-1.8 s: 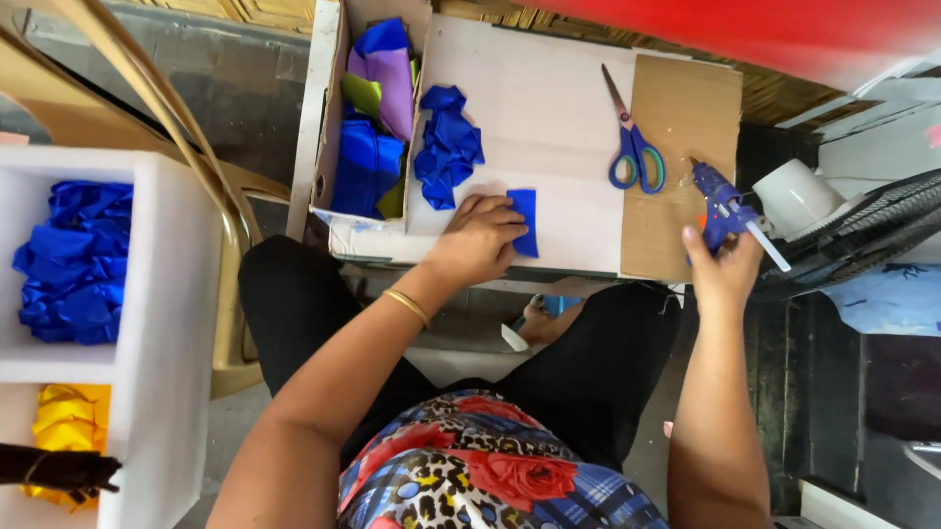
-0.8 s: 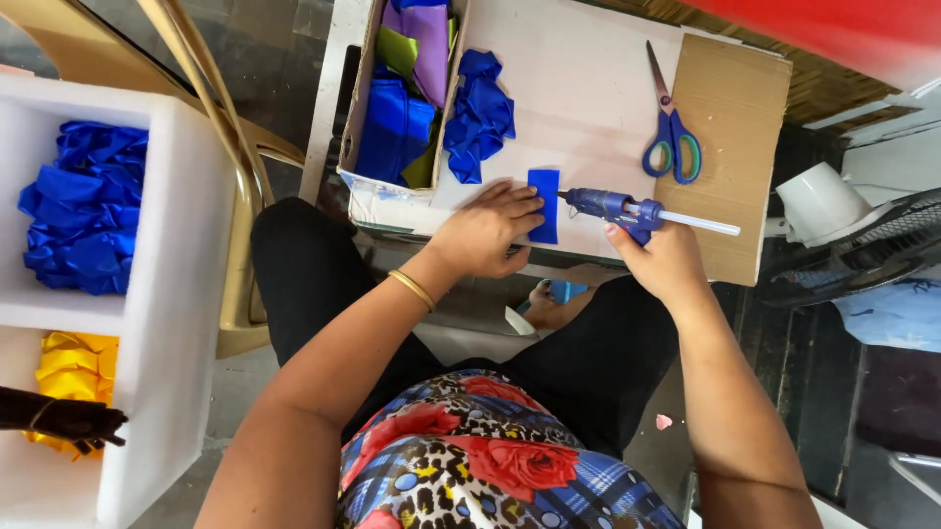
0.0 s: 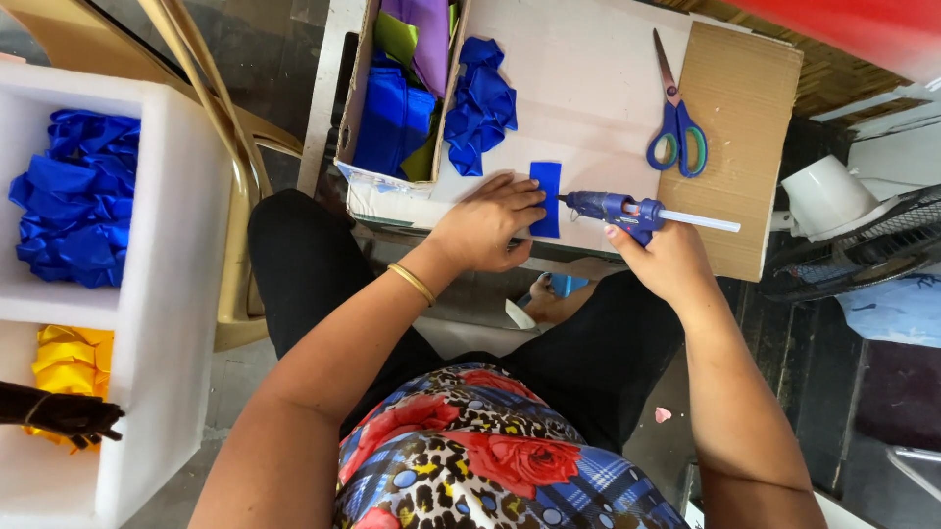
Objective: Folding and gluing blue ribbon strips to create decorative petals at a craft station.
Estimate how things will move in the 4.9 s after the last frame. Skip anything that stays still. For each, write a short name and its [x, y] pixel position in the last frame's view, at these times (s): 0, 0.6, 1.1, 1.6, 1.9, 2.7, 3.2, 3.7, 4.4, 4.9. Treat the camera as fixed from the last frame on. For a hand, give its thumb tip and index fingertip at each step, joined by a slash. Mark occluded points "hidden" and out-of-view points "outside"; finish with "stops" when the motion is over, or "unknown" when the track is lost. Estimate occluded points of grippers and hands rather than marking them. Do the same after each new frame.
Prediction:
blue hot glue gun: [617, 212] [623, 229] [702, 216] [751, 181] stops
left hand: [528, 245]/[545, 212] [529, 243]/[544, 214] [537, 228]/[543, 211] [543, 213]/[536, 211] [544, 217]/[535, 212] [544, 212]/[534, 208] [538, 216]/[533, 198] [543, 218]/[551, 191] [543, 214]/[549, 199] [543, 221]/[548, 202]
right hand: [605, 226]/[628, 223] [603, 242]/[629, 245] [675, 228]/[672, 242] [712, 216]/[758, 210] [602, 257]/[607, 236] [533, 260]/[550, 225] [574, 178]/[576, 156] [576, 192]/[569, 190] [581, 205]/[565, 202] [553, 250]/[556, 237]

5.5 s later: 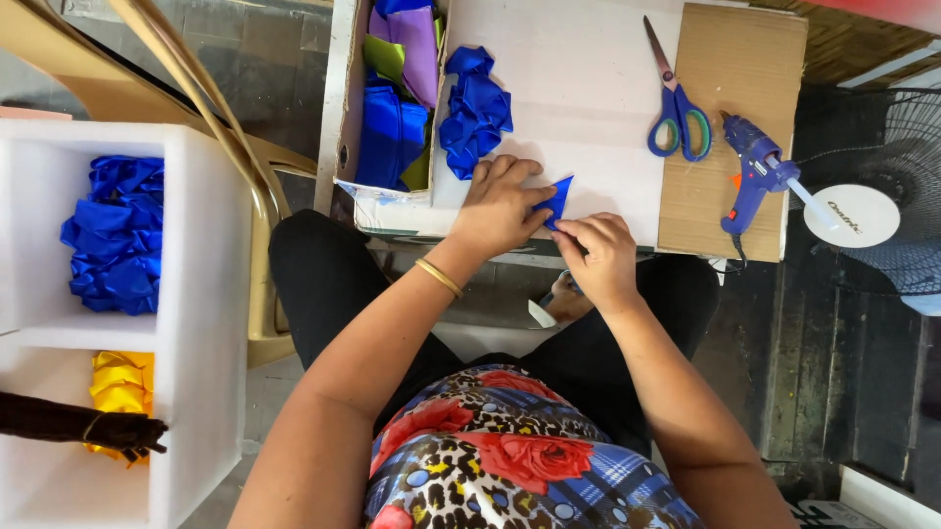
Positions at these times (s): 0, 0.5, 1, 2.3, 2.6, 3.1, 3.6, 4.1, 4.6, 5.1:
blue ribbon strip: [556, 203] [556, 203] [556, 199] [548, 204] [547, 205] [547, 200] [565, 213] [574, 265] [580, 276] [552, 194]
left hand: [545, 217]/[548, 197] [545, 213]/[549, 197] [545, 214]/[548, 197] [548, 217]/[548, 192] [546, 216]/[545, 195] [548, 210]/[548, 188] [552, 215]/[547, 208] [579, 260]/[583, 240] [582, 263]/[577, 264] [460, 127]/[454, 143]
right hand: [554, 230]/[557, 226] [555, 231]/[557, 230] [558, 216]/[568, 207] [563, 196]/[567, 189] [564, 206]/[562, 201] [565, 219]/[557, 208] [576, 224]/[583, 200] [581, 268]/[582, 260] [577, 271]/[582, 270] [577, 192]/[569, 180]

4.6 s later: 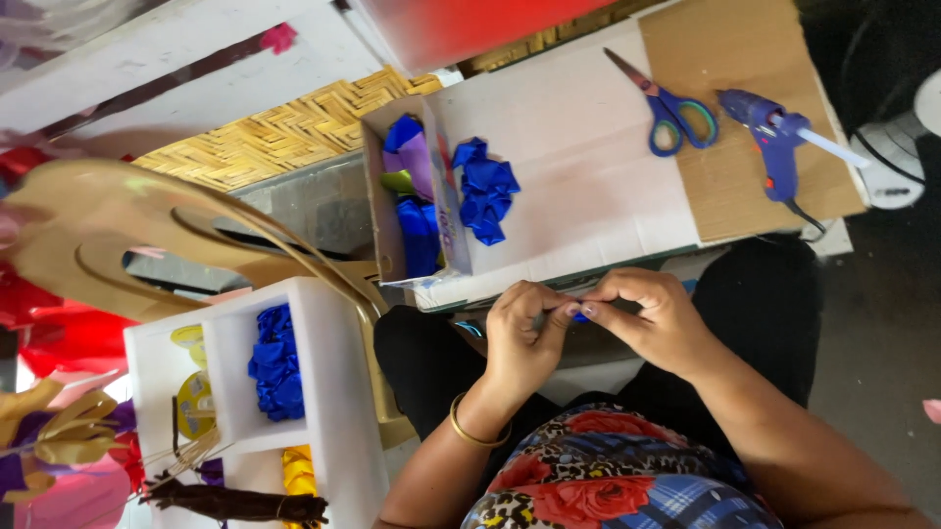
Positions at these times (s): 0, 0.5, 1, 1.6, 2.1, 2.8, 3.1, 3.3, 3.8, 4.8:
blue hot glue gun: [769, 126] [769, 126] [769, 126] [769, 126] [769, 126] [769, 126] [769, 126] [769, 126] [777, 125] [619, 212]
blue ribbon strip: [579, 312] [559, 240] [483, 178] [469, 182] hidden hidden hidden hidden hidden hidden
blue ribbon strip: hidden hidden hidden [419, 236] [447, 267] [469, 280] [542, 245] [563, 231] stops
left hand: [575, 300]/[571, 302] [435, 229]/[437, 241] [419, 229]/[425, 234] [405, 210]/[405, 204] [442, 233]/[439, 219] [489, 292]/[495, 282] [543, 264]/[554, 251] [571, 248]/[579, 236] [553, 253]/[564, 231] [560, 255]/[558, 229]
right hand: [579, 307]/[582, 305] [579, 231]/[571, 222] [485, 187]/[481, 159] [460, 202]/[465, 170] [477, 202]/[491, 142] [450, 152]/[428, 167] [586, 164]/[589, 151] [767, 162]/[735, 221] [754, 141]/[774, 134] [614, 231]/[641, 225]

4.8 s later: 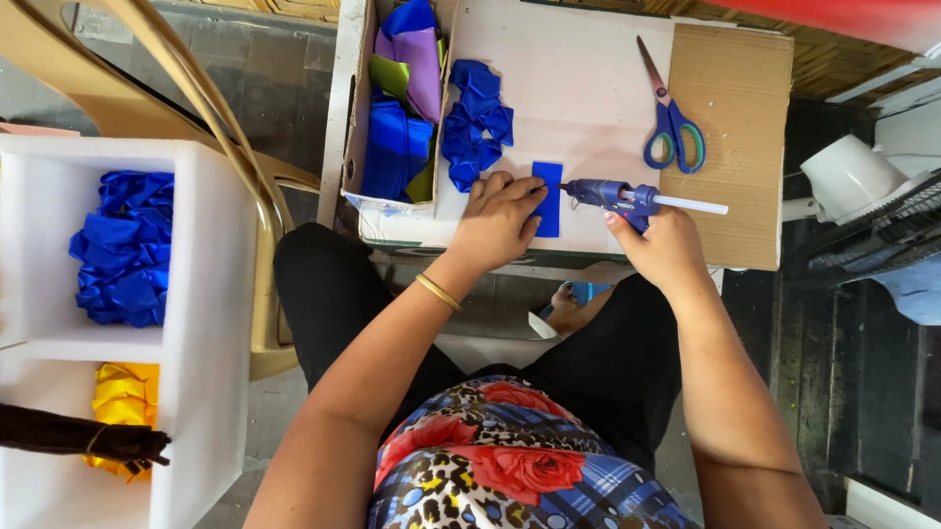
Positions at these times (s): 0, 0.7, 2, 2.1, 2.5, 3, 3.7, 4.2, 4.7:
blue hot glue gun: [617, 198] [618, 215] [772, 176] stops
left hand: [534, 222]/[542, 195] [534, 222]/[543, 196] [527, 226]/[541, 214] [533, 217]/[539, 217] [543, 217]/[537, 212] [542, 217]/[537, 211] [538, 218]/[535, 195] [542, 219]/[546, 190] [541, 218]/[545, 199]
right hand: [604, 215]/[625, 218] [603, 229]/[622, 225] [739, 203]/[778, 185] [755, 224]/[799, 207] [560, 256]/[559, 230] [543, 256]/[553, 226] [559, 188]/[559, 163] [570, 188]/[566, 184] [571, 196]/[569, 199]

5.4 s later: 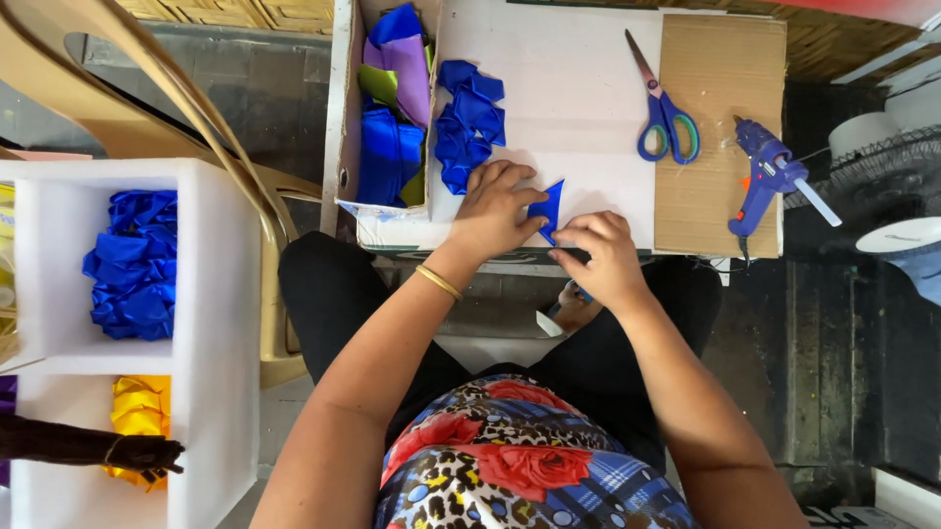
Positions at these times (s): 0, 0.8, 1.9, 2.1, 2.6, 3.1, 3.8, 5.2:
blue ribbon strip: [547, 210] [548, 212] [546, 215] [545, 217] [545, 217] [548, 216] [567, 274] [548, 179]
left hand: [539, 224]/[541, 201] [540, 226]/[542, 208] [542, 227]/[545, 204] [542, 226]/[542, 204] [542, 227]/[540, 204] [543, 210]/[545, 199] [578, 261]/[578, 254] [416, 118]/[393, 140]
right hand: [553, 251]/[554, 236] [552, 227]/[559, 225] [560, 197]/[564, 189] [562, 208]/[563, 202] [565, 224]/[558, 219] [570, 220]/[558, 205] [577, 274]/[580, 264] [569, 177]/[570, 169]

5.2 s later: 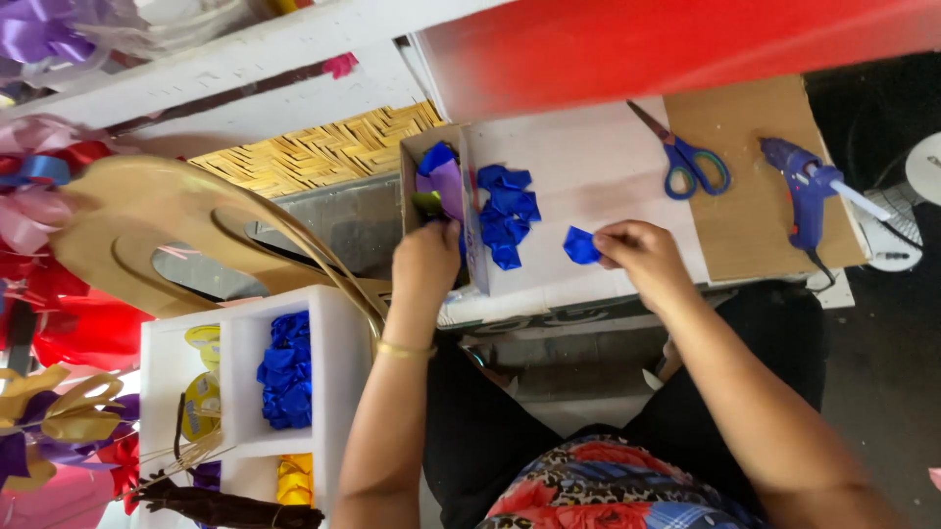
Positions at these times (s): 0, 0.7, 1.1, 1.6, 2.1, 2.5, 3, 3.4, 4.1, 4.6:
blue hot glue gun: [803, 178] [803, 178] [803, 178] [794, 175] [645, 244] [644, 242] [645, 253] [648, 263] [788, 180] [779, 186]
blue ribbon strip: [581, 245] [522, 183] stops
blue ribbon strip: hidden hidden [566, 249] [585, 259] stops
left hand: [457, 226]/[445, 245] [452, 240]/[445, 240] [560, 255]/[580, 257] [597, 311]/[591, 269] [595, 316]/[596, 276] [595, 314]/[596, 275] [596, 314]/[597, 275] [596, 314]/[597, 275] [584, 301]/[596, 276] [592, 276]/[595, 277]
right hand: [595, 240]/[597, 233] [555, 219]/[554, 205] [812, 243]/[816, 238] [769, 186]/[797, 180] [639, 259]/[666, 250] [635, 258]/[670, 251] [634, 270]/[668, 263] [638, 279]/[670, 273] [778, 192]/[765, 203] [780, 240]/[833, 223]

